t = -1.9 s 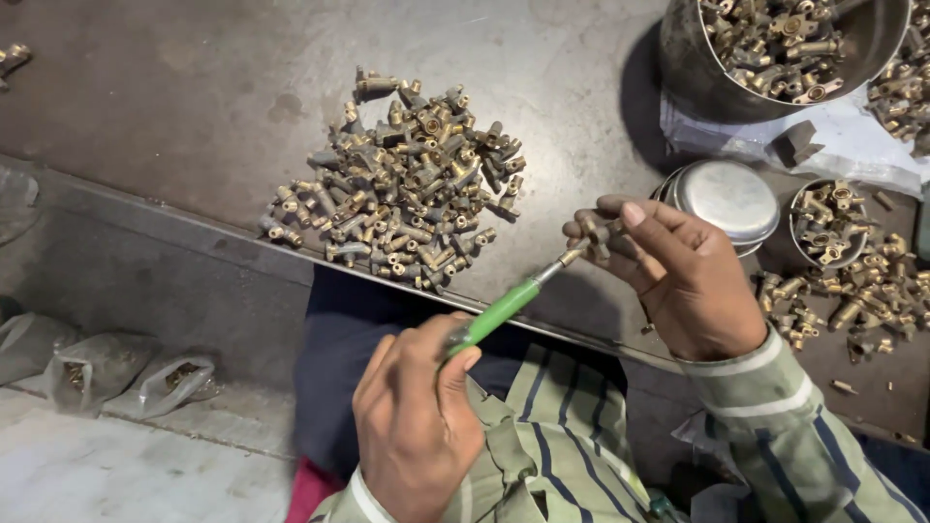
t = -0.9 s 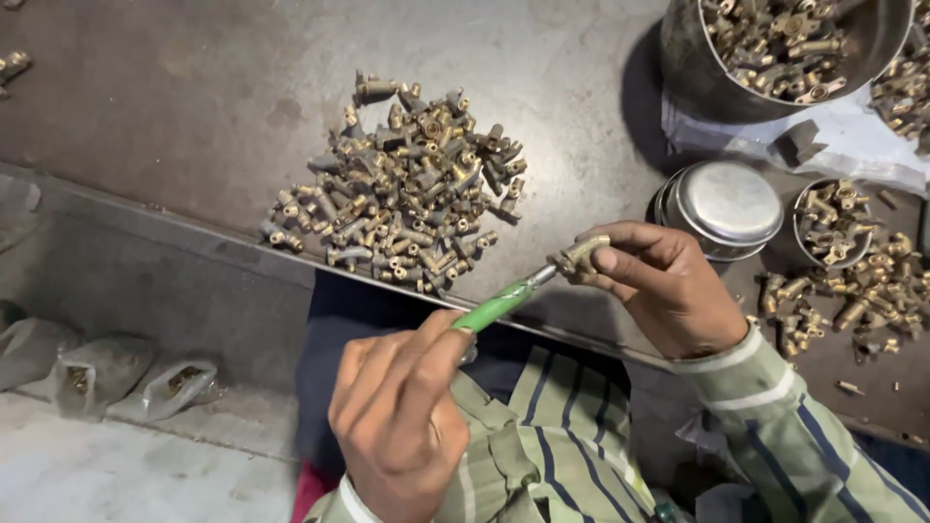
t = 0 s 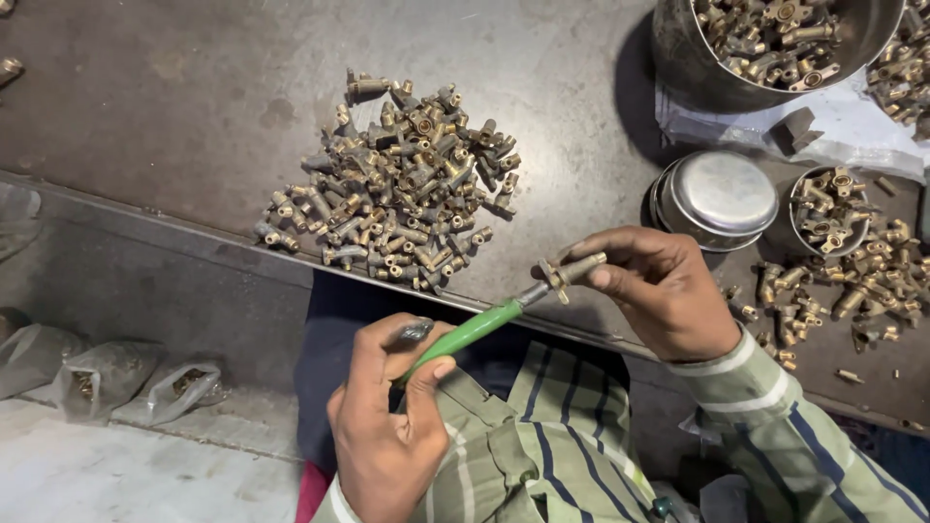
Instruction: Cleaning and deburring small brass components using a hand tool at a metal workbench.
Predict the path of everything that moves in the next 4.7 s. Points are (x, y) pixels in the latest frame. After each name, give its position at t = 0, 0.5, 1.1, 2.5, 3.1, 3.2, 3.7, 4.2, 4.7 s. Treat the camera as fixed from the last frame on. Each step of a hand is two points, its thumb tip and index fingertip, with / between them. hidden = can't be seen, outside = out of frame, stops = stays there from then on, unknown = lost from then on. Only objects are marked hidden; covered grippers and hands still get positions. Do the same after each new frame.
green-handled hand tool: (472, 331) (507, 346) (498, 334) (512, 337) (484, 339) (471, 342) (460, 318) (426, 325) (492, 297)
small brass valve fitting: (570, 273) (597, 283) (574, 254) (642, 216) (576, 288) (573, 280) hidden hidden hidden
small brass valve fitting: (501, 202) (501, 202) (501, 202) (501, 202) (501, 202) (501, 202) (501, 202) (506, 203) (546, 236)
left hand: (427, 360)/(411, 320) (469, 363)/(450, 318) (477, 351)/(461, 310) (477, 350)/(468, 306) (443, 362)/(446, 340) (449, 358)/(426, 322) (442, 334)/(406, 282) (407, 342)/(369, 305) (479, 343)/(473, 288)
right hand: (596, 277)/(579, 253) (623, 271)/(601, 268) (599, 247)/(580, 236) (680, 213)/(658, 193) (607, 265)/(585, 254) (596, 280)/(578, 264) (765, 110)/(763, 101) (518, 211)/(526, 193) (566, 258)/(565, 242)

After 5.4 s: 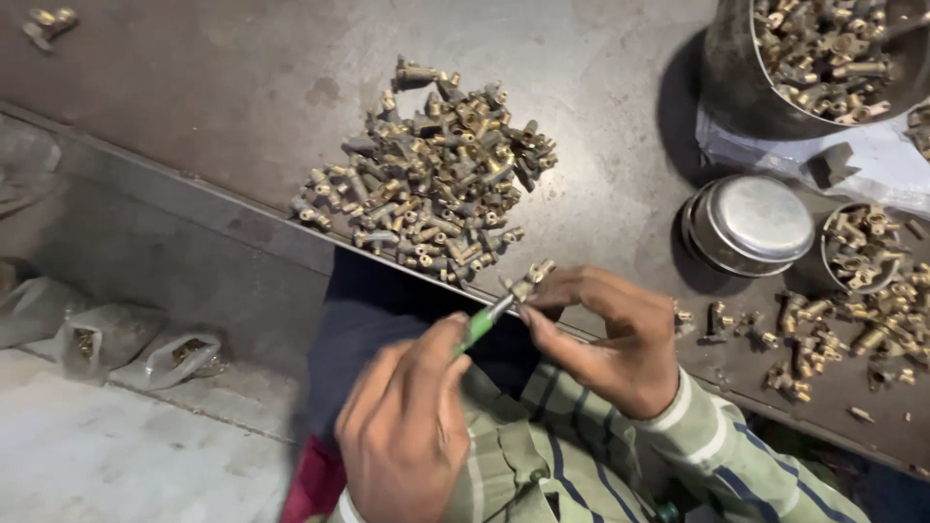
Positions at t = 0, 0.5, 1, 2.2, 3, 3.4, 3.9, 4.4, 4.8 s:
green-handled hand tool: (472, 331) (454, 347) (521, 375) (674, 416) (497, 307) (543, 314) (508, 329) (527, 339) (530, 327)
small brass valve fitting: (527, 283) (509, 295) hidden (689, 355) (597, 287) (610, 266) (610, 272) (611, 268) (620, 265)
left hand: (454, 366)/(448, 317) (458, 356)/(439, 320) (516, 339)/(500, 294) (511, 358)/(563, 285) (477, 334)/(457, 293) (499, 347)/(505, 307) (468, 350)/(463, 295) (493, 345)/(486, 305) (507, 343)/(500, 298)
right hand: (532, 322)/(534, 300) (557, 272)/(547, 247) (568, 325)/(540, 321) (626, 352)/(593, 317) (600, 265)/(578, 246) (650, 241)/(618, 230) (633, 268)/(612, 243) (628, 269)/(608, 257) (632, 263)/(614, 252)

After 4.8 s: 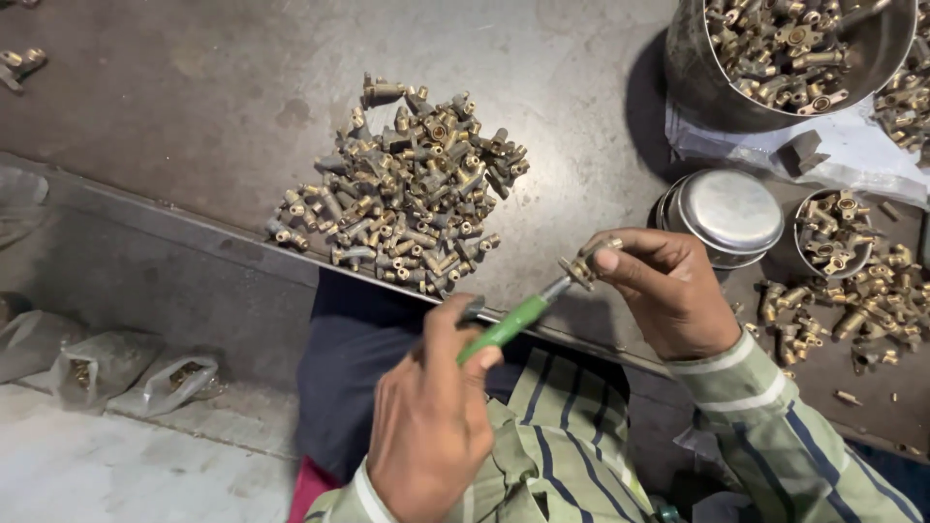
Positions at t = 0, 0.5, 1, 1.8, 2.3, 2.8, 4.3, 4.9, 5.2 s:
green-handled hand tool: (504, 330) (492, 334) (512, 346) (497, 342) (462, 323) (421, 327) (488, 345) (643, 376) (652, 405)
small brass valve fitting: (589, 263) (589, 268) (609, 261) (586, 291) hidden hidden hidden hidden hidden
small brass valve fitting: (516, 158) (516, 158) (516, 158) (516, 158) (516, 158) (511, 157) (563, 254) (615, 314) (644, 348)
left hand: (483, 347)/(474, 303) (469, 348)/(457, 296) (477, 357)/(479, 335) (449, 365)/(449, 336) (448, 341)/(415, 290) (412, 343)/(372, 305) (472, 358)/(455, 310) (500, 366)/(477, 280) (465, 361)/(514, 279)
right hand: (607, 259)/(590, 249) (615, 257)/(583, 249) (629, 257)/(612, 245) (610, 278)/(592, 267) (803, 126)/(791, 102) (518, 176)/(525, 157) (582, 249)/(563, 225) (602, 318)/(578, 292) (596, 347)/(564, 314)

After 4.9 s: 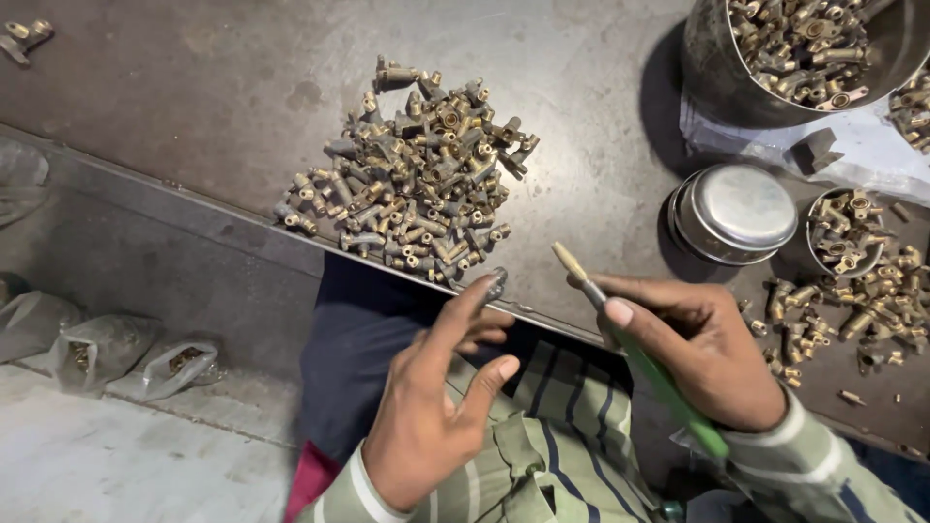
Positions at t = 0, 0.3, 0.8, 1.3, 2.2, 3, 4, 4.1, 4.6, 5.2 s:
green-handled hand tool: (652, 375) (661, 403) (670, 404) (614, 360) (527, 312) (514, 307) (525, 330) (520, 329) (503, 324) (516, 338)
small brass valve fitting: (628, 312) (657, 346) hidden hidden (613, 247) (603, 248) (635, 227) (630, 227) (593, 264) (607, 268)
left hand: (510, 361)/(488, 274) (474, 355)/(529, 273) (512, 351)/(545, 274) (549, 375)/(492, 264) (485, 355)/(508, 317) (470, 339)/(472, 303) (504, 343)/(488, 297) (504, 343)/(481, 291) (486, 338)/(478, 295) (496, 348)/(479, 293)
right hand: (613, 315)/(588, 289) (606, 344)/(573, 310) (617, 337)/(580, 306) (599, 286)/(575, 276) (640, 220)/(613, 215) (630, 241)/(606, 226) (650, 230)/(631, 226) (655, 227)/(632, 216) (615, 262)/(596, 249) (647, 270)/(621, 262)

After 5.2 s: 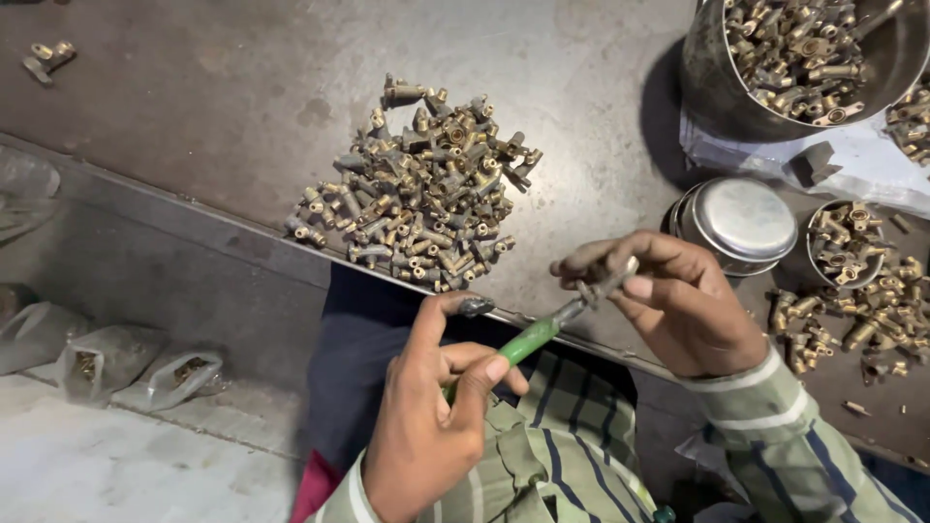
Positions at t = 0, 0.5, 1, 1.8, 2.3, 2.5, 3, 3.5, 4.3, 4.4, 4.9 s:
green-handled hand tool: (517, 349) (498, 350) (463, 341) (513, 306) (470, 367) (432, 364) (516, 345) (649, 388) (675, 411) (678, 408) (631, 366)
small brass valve fitting: (606, 280) (588, 295) hidden hidden hidden hidden hidden hidden hidden hidden hidden
small brass valve fitting: (520, 173) (520, 173) (520, 173) (566, 248) (532, 302) (473, 316) (598, 352) hidden hidden hidden hidden
left hand: (498, 359)/(481, 303) (483, 358)/(463, 299) (455, 350)/(430, 303) (497, 342)/(487, 286) (463, 374)/(437, 331) (429, 380)/(407, 334) (510, 356)/(471, 293) (508, 371)/(494, 283) (476, 362)/(558, 285) (476, 362)/(561, 291) (520, 354)/(484, 272)
right hand: (647, 282)/(620, 274) (608, 298)/(591, 278) (749, 130)/(736, 129) (579, 276)/(578, 266) (551, 331)/(550, 303) (555, 290)/(544, 264) (580, 294)/(559, 297) (625, 327)/(591, 303) (635, 344)/(591, 314) (638, 341)/(588, 313) (612, 295)/(574, 278)

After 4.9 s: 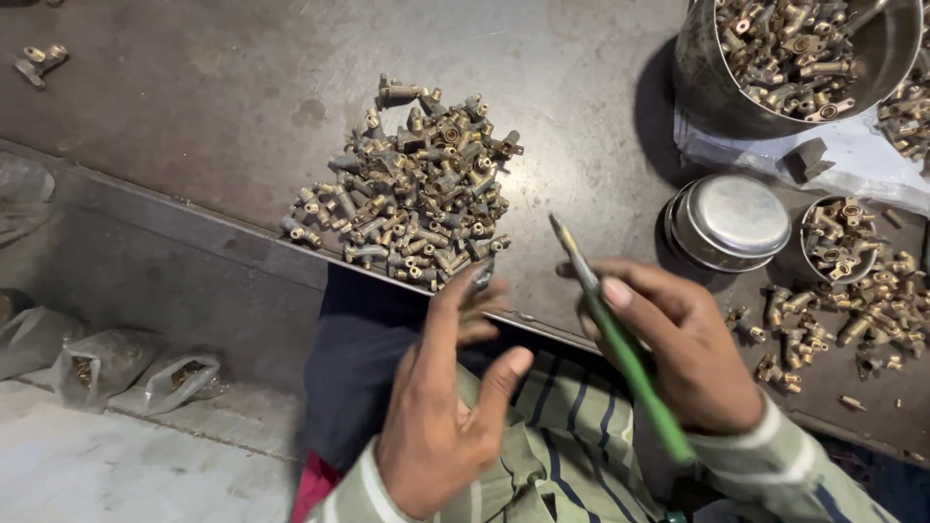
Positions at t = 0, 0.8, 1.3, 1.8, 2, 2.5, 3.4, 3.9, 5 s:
green-handled hand tool: (629, 363) (519, 318) (497, 319) (509, 324) (513, 316) (505, 327) (520, 334) (508, 339) (412, 341)
small brass valve fitting: hidden (598, 267) (579, 269) (594, 262) (598, 254) (634, 229) (664, 216) (610, 287) hidden
left hand: (518, 353)/(481, 271) (468, 355)/(492, 324) (449, 344)/(450, 303) (472, 345)/(459, 300) (492, 339)/(475, 292) (491, 341)/(471, 300) (487, 342)/(480, 296) (479, 354)/(461, 310) (403, 352)/(367, 319)
right hand: (609, 292)/(571, 276) (629, 243)/(596, 234) (612, 263)/(589, 241) (610, 266)/(594, 252) (616, 260)/(600, 243) (648, 229)/(629, 217) (687, 226)/(675, 204) (631, 282)/(611, 261) (537, 241)/(529, 222)

